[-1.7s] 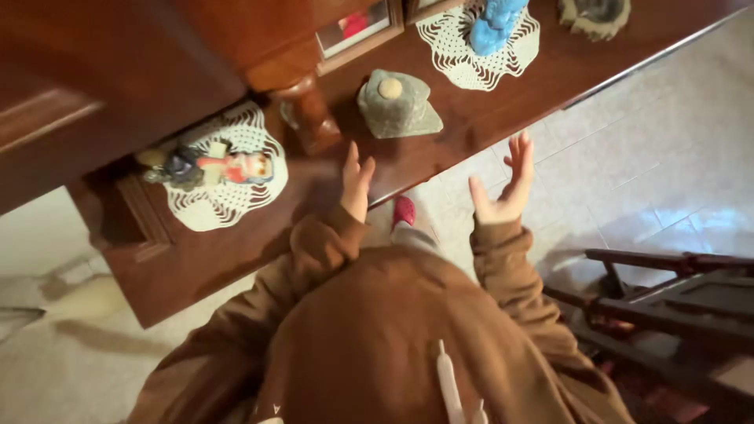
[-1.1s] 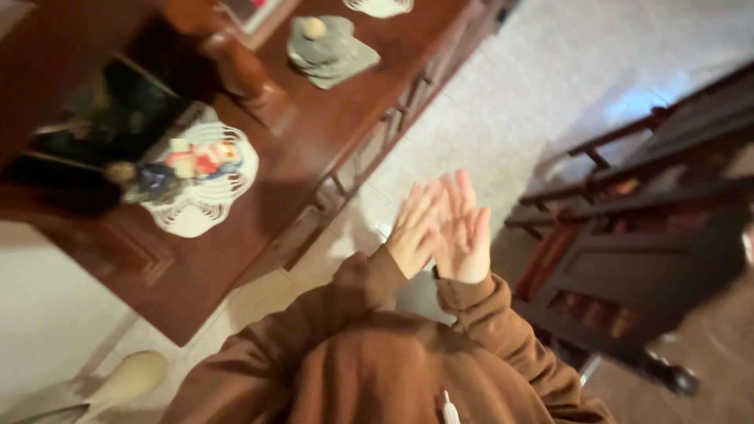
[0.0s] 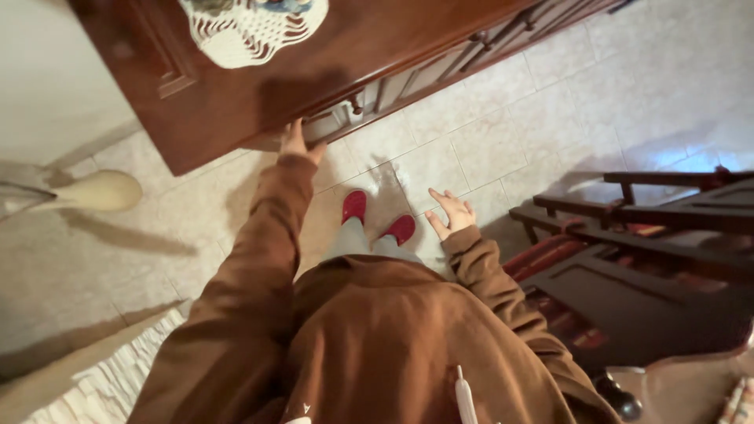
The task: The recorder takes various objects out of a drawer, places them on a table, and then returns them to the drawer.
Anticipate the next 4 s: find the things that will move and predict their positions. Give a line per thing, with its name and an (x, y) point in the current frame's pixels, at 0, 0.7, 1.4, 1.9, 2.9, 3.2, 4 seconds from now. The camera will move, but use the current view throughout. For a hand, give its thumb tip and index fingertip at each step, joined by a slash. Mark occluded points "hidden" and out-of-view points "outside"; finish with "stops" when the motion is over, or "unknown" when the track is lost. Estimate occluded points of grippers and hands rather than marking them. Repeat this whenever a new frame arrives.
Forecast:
wooden drawer: (309, 127) (314, 164) (315, 178) (319, 175) (327, 166) stops
folded yellow and orange cloths: hidden (279, 152) (279, 152) (288, 152) (383, 207) (419, 217) (404, 238)
white cloth: hidden (251, 215) (251, 215) (251, 215) (303, 191) (331, 196) hidden
pink and blue packet bundle: hidden hidden hidden hidden (290, 144) (290, 144) (308, 143)
left hand: (324, 142)/(300, 111) (364, 226)/(353, 198) (296, 171)/(255, 158) (294, 157)/(248, 139) (320, 195)/(295, 171) (343, 205)/(332, 182) (278, 146)/(277, 126)
right hand: (428, 214)/(433, 192) (385, 205)/(375, 178) (368, 219)/(366, 212) (371, 221)/(365, 209) (408, 204)/(402, 176) (435, 217)/(430, 187) (419, 241)/(415, 221)

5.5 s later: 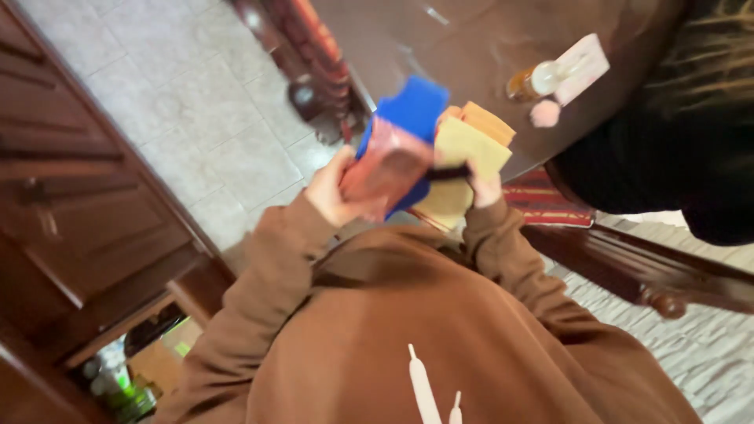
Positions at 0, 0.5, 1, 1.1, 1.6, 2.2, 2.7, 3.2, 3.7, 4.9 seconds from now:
folded yellow and orange cloths: (465, 163) (482, 115) (461, 106) (462, 107) (449, 125) stops
pink and blue packet bundle: (392, 155) (409, 84) (404, 80) (401, 102) stops
tan pouch with green zipper: (183, 344) (183, 344) (183, 344) (183, 344) (183, 344) (200, 353) outside (262, 317) (362, 262) outside
left hand: (383, 205)/(360, 169) (416, 96)/(386, 68) (435, 133)/(422, 102) (430, 165)/(429, 146) (277, 321)/(262, 317) (214, 365)/(188, 384) outside (236, 383)/(150, 402) (289, 303)/(241, 282) (271, 300)/(238, 298)
right hand: (464, 166)/(453, 126) (498, 104)/(494, 89) (432, 142)/(434, 104) (437, 143)/(443, 101) (347, 227)/(323, 227) (275, 300)/(252, 304) (267, 332)/(232, 329) (241, 320)/(220, 310) (373, 227)/(376, 220) (380, 47)/(376, 23)

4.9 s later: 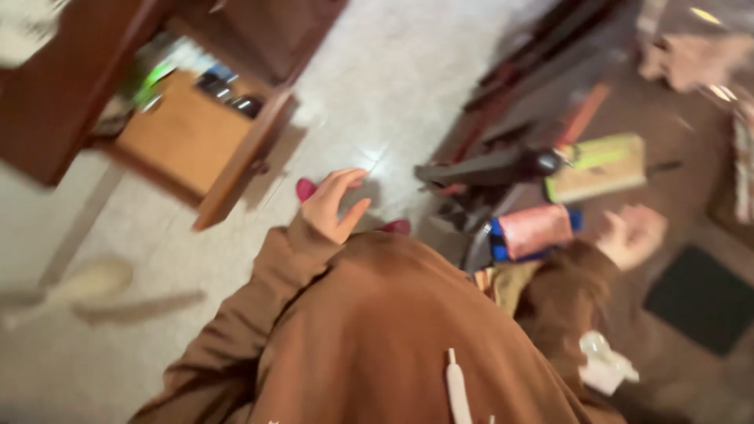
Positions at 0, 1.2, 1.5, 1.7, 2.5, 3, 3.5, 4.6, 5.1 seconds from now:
dark sunglasses: (230, 94) (220, 115) (161, 148) (142, 184) (123, 171) (373, 169) (616, 250) (600, 229) (600, 229)
clear packet of white balls: (191, 57) (191, 57) (191, 57) (190, 65) (239, 102) (521, 241) (620, 290) (593, 283) (593, 283)
left hand: (363, 200)/(360, 170) (238, 119)/(235, 122) (181, 156)/(178, 156) (169, 192)/(168, 189) (162, 183)/(163, 171) (352, 186)/(371, 167) (571, 249)/(579, 240) (377, 203)/(384, 184) (174, 136)/(138, 146)
right hand: (564, 200)/(582, 190) (241, 6)/outside (186, 96)/(173, 90) (201, 104)/(204, 81) (246, 85)/(250, 89) (553, 266)/(544, 265) (622, 297)/(617, 302) (470, 228)/(475, 220) (224, 152)/(207, 147)

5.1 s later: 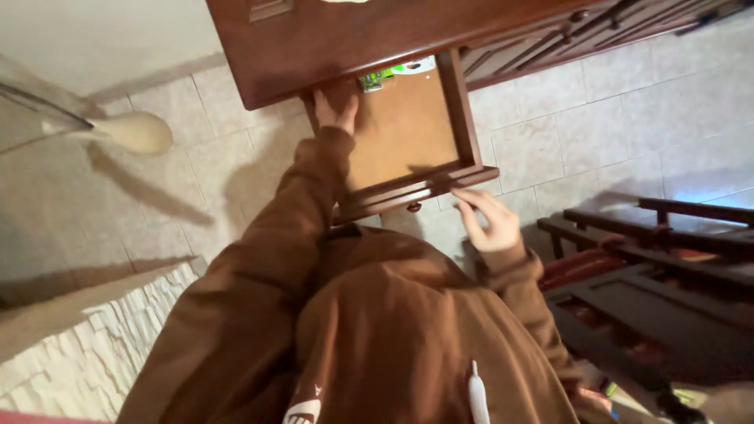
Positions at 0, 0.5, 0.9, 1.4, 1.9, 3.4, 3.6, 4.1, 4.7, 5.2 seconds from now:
white plastic bag: hidden hidden (365, 112) (334, 169) (324, 176) (462, 221) (535, 322) (628, 423) outside outside
green battery: (371, 82) (371, 82) (371, 82) (360, 86) (349, 90) (526, 274) (578, 400) outside outside outside
green battery: hidden hidden hidden hidden (360, 87) (531, 278) (577, 406) outside outside outside
clear plastic blister shell: hidden hidden hidden hidden hidden (569, 280) (604, 414) outside outside outside
left hand: (356, 98)/(318, 81) (358, 89)/(320, 77) (353, 134)/(334, 115) (309, 182)/(316, 161) (297, 187)/(308, 169) (432, 198)/(453, 183) (513, 290)/(530, 289) (624, 399)/(628, 383) outside outside
right hand: (463, 202)/(457, 190) (412, 166)/(403, 156) (413, 130)/(408, 120) (348, 88)/(367, 51) (345, 105)/(355, 63) (543, 295)/(520, 244) outside/(562, 368) outside outside outside

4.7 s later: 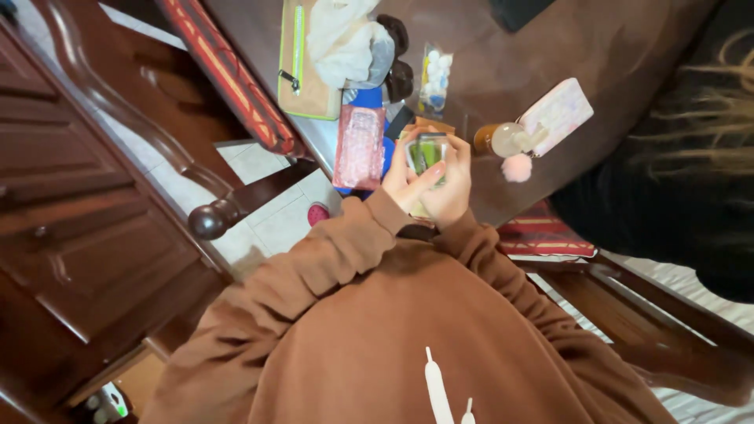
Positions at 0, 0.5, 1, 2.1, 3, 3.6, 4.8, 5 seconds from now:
green battery: (422, 157) (414, 173) (400, 194) (384, 182) (414, 162) stops
green battery: (434, 154) (451, 186) (419, 205) (405, 188) (428, 164) hidden hidden hidden
clear plastic blister shell: (426, 153) (407, 174) hidden hidden hidden hidden hidden hidden
carded battery packs: (114, 400) (114, 400) (114, 400) (114, 400) (114, 400) (114, 400) (152, 349) (154, 351)
left hand: (437, 169)/(423, 129) (392, 169)/(422, 141) (383, 173)/(422, 164) (372, 146)/(408, 148) (402, 174)/(395, 158) (333, 234)/(323, 220) (159, 400)/(160, 389) (155, 396)/(160, 384)
right hand: (405, 170)/(431, 131) (432, 211)/(452, 155) (392, 228)/(403, 175) (380, 222)/(388, 157) (413, 187)/(414, 134) (325, 256)/(299, 246) (166, 359)/(157, 359) (143, 345)/(143, 345)

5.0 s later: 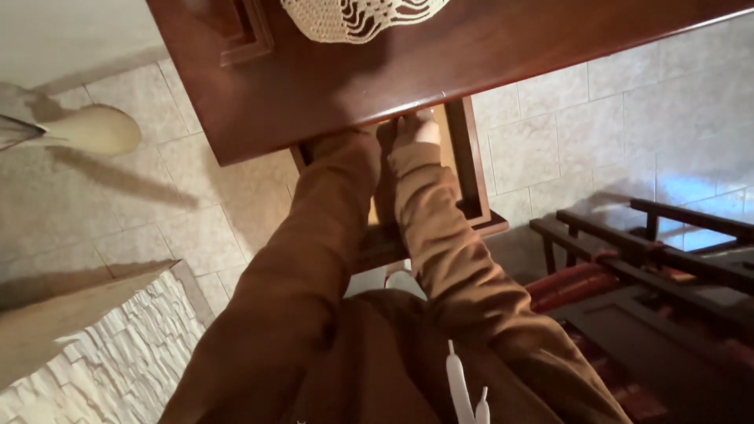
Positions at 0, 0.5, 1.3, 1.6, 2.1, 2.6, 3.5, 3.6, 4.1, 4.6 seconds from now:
carded battery packs: (418, 132) (426, 160) (438, 205) (475, 274) outside outside outside outside outside outside
black and copper battery: hidden hidden (381, 213) (400, 256) outside outside outside outside outside outside
left hand: (358, 106)/(359, 101) (365, 121)/(368, 126) (375, 213)/(383, 216) (397, 261)/(410, 238) outside/(538, 407) outside outside outside outside outside
right hand: (421, 110)/(416, 100) (425, 94)/(419, 87) (448, 224)/(455, 207) (487, 301)/(495, 265) outside/(574, 423) outside outside outside outside outside

